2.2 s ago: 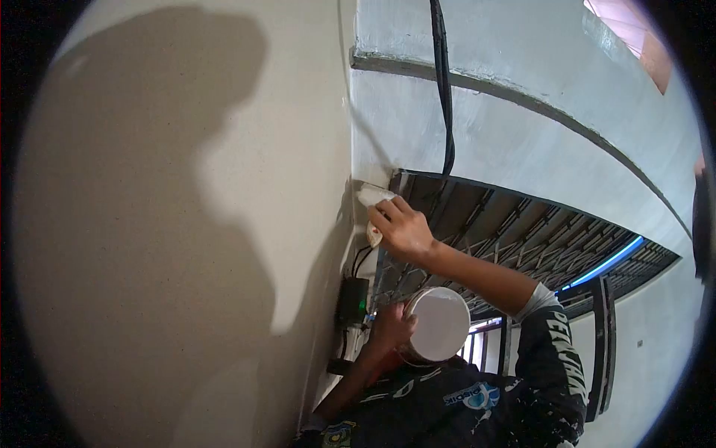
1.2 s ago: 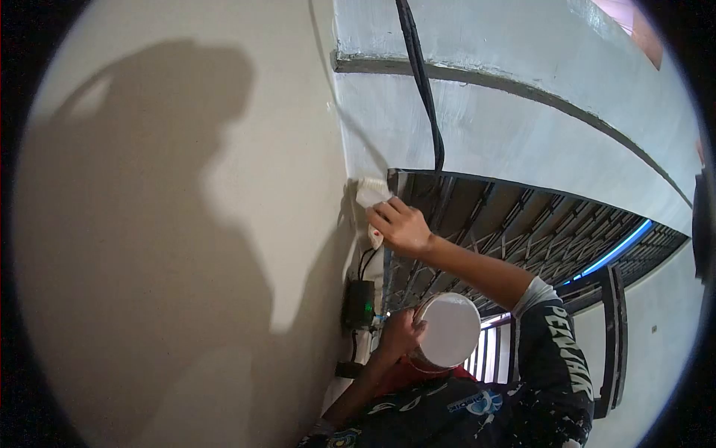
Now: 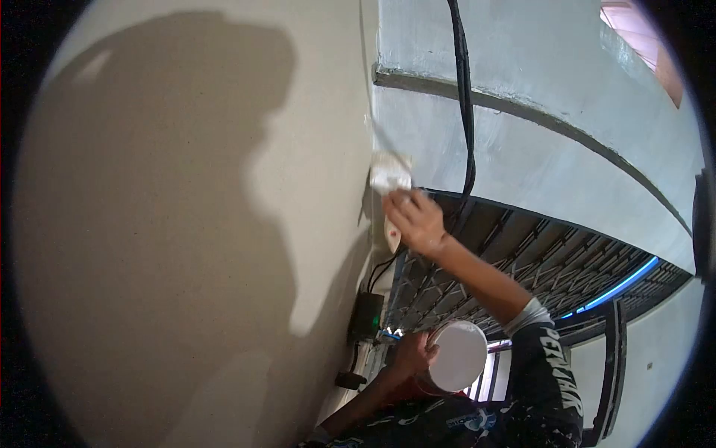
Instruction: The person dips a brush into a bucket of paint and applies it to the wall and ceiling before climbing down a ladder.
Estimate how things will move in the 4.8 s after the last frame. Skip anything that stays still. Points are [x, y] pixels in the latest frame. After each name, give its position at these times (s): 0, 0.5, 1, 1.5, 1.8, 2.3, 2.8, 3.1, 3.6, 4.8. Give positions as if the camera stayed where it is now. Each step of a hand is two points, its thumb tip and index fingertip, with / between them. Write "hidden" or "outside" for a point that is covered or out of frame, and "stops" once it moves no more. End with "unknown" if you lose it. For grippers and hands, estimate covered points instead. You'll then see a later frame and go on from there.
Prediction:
white paint bucket with red band: [455, 357] [457, 360] [451, 341] [441, 334] [439, 332] [438, 333] [435, 335] [435, 332] [466, 314] [456, 303]
paintbrush with wooden handle: [392, 197] [422, 242] [487, 322] [448, 337] [432, 340] [442, 334] [440, 335] [440, 333] [466, 313] [466, 300]
left hand: [438, 345]/[426, 337] [438, 347]/[436, 338] [426, 337]/[422, 334] [418, 333]/[412, 326] [411, 328]/[406, 322] [408, 334]/[405, 328] [408, 333]/[405, 326] [408, 330]/[405, 325] [445, 301]/[439, 296] [438, 280]/[437, 279]
right hand: [397, 218]/[387, 199] [423, 245]/[424, 239] [489, 319]/[493, 316] [452, 332]/[452, 326] [440, 337]/[437, 331] [500, 300]/[505, 296] [495, 324]/[497, 320] [500, 315]/[501, 315] [497, 316]/[498, 322] [514, 348]/[516, 363]

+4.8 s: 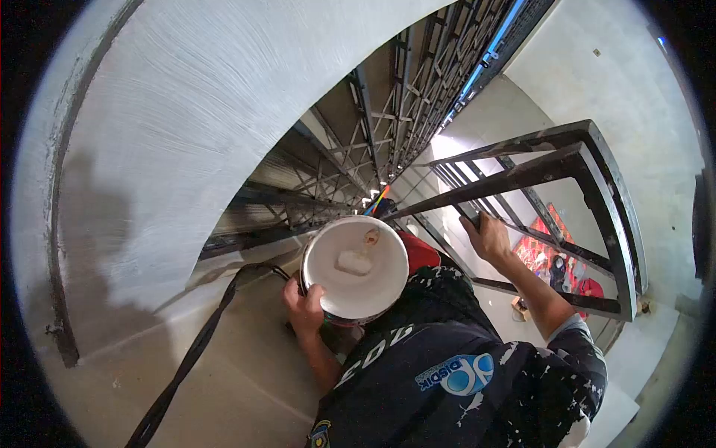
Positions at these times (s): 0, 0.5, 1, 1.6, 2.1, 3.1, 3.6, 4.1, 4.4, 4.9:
white paint bucket with red band: [355, 270] [344, 264] [345, 263] [349, 257] [352, 264] [390, 290] [385, 288] [382, 267] [374, 239] [356, 209]
paintbrush with wooden handle: [360, 254] [355, 250] [353, 249] [359, 246] [359, 258] [402, 280] [402, 278] [385, 262] [375, 232] [355, 203]
left hand: [314, 282]/[313, 274] [310, 284]/[307, 271] [309, 282]/[308, 276] [316, 287]/[315, 280] [321, 285]/[322, 282] [353, 304]/[354, 296] [356, 299]/[352, 280] [354, 286]/[349, 280] [357, 253]/[356, 248] [341, 224]/[338, 220]
right hand: [463, 218]/[478, 223] [487, 232]/[497, 220] [449, 216]/[450, 208] [447, 208]/[455, 202] [446, 204]/[459, 190] [433, 192]/[446, 177] [431, 169]/[444, 150] [437, 200]/[452, 183] [442, 211]/[457, 199] [412, 212]/[419, 211]

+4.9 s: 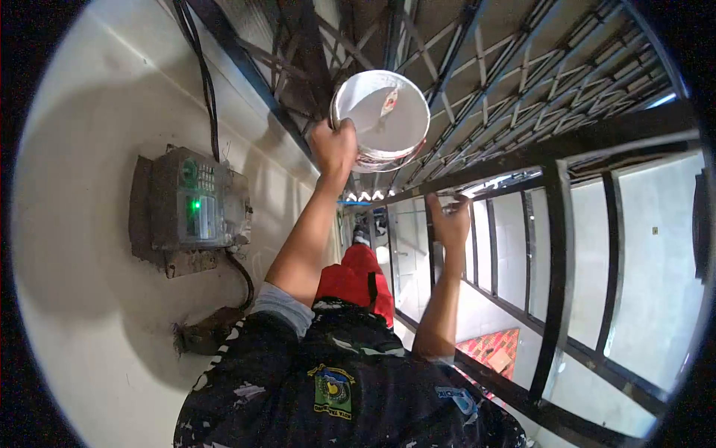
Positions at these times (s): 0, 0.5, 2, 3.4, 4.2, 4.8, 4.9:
white paint bucket with red band: [379, 121] [379, 127] [346, 204] [340, 228] [343, 233] [336, 282] [338, 290]
paintbrush with wooden handle: [385, 112] [384, 123] [359, 199] [346, 230] [352, 226] [344, 274] [347, 284]
left hand: [346, 120]/[345, 119] [349, 121]/[347, 125] [317, 202]/[317, 203] [317, 231]/[316, 231] [317, 232]/[318, 230] [309, 300]/[308, 295] unknown
right hand: [440, 191]/[448, 198] [417, 199]/[428, 214] [436, 256]/[465, 254] [491, 361]/[504, 346] [449, 314]/[453, 303] [400, 329]/[400, 318] unknown

